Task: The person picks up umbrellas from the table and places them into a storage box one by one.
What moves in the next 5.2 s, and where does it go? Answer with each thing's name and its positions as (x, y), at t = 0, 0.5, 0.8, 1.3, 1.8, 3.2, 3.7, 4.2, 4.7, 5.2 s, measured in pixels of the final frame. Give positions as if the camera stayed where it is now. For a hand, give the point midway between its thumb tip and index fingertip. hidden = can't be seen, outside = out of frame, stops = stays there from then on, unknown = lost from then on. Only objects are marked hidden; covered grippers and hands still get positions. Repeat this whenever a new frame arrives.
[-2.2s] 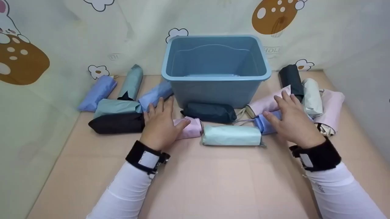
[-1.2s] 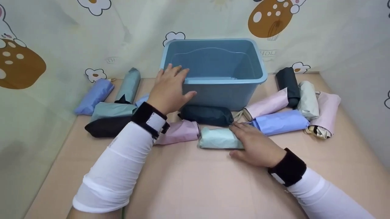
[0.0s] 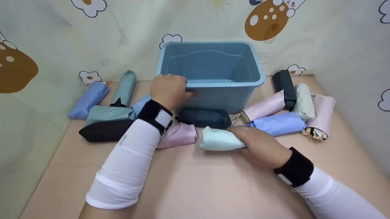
mint green folded umbrella: (224, 140) (239, 77) (238, 49) (229, 60) (226, 78) (227, 80) (218, 82) stops
right hand: (230, 141) (244, 88) (244, 61) (235, 65) (230, 75) (229, 80) (228, 78) (229, 76) (232, 63) (284, 59)

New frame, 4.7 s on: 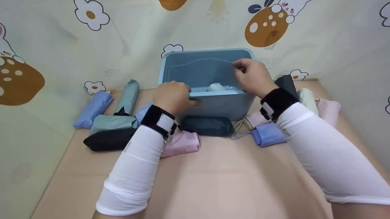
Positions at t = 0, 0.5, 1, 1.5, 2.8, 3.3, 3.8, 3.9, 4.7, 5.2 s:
pale pink folded umbrella: (329, 114) (329, 114) (329, 114) (329, 114) (327, 112) (328, 111) (328, 111) (328, 111) (329, 113) (338, 104)
right hand: (232, 70) (285, 64) (307, 84) (314, 101) (318, 121) (318, 122) (320, 123) (320, 123) (328, 123) (339, 110)

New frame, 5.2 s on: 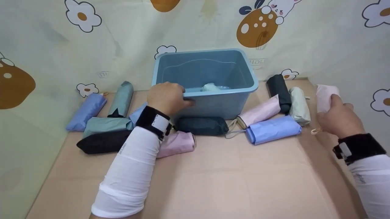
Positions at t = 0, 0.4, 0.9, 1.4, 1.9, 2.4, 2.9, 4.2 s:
pale pink folded umbrella: (327, 102) (325, 89) (308, 75) (282, 61) (256, 57) (237, 57) (225, 62) (223, 70)
right hand: (328, 107) (325, 94) (309, 80) (284, 68) (257, 64) (239, 65) (227, 68) (226, 74)

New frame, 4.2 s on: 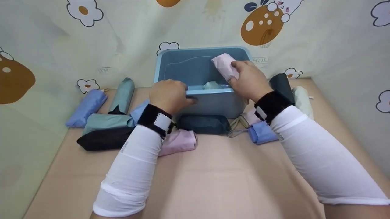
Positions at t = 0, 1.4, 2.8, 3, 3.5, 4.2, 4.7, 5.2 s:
pale pink folded umbrella: (227, 68) (224, 79) (225, 82) (224, 82) stops
right hand: (229, 72) (228, 77) (229, 79) (229, 79) (229, 78) (230, 78) (230, 79) (228, 82)

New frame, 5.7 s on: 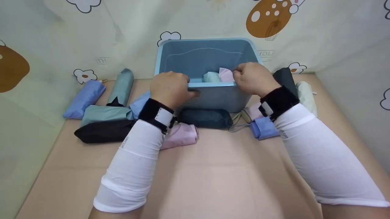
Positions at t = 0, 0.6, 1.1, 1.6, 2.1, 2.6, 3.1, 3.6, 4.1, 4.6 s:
off-white folded umbrella: (307, 97) (307, 97) (307, 97) (307, 97) (315, 99) (316, 99) (314, 99) (315, 99) (315, 98) (319, 98)
right hand: (232, 74) (242, 68) (292, 75) (291, 106) (295, 104) (296, 103) (298, 103) (299, 103) stops

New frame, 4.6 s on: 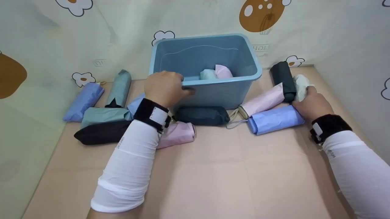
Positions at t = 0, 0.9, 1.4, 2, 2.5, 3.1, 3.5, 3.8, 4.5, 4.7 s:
off-white folded umbrella: (302, 87) (299, 88) (298, 88) (299, 88) (299, 88) (302, 89) (303, 89) (304, 87) (321, 60) (307, 52)
right hand: (300, 96) (300, 97) (300, 96) (301, 96) (301, 96) (301, 96) (301, 95) (306, 92) (319, 66) (305, 58)

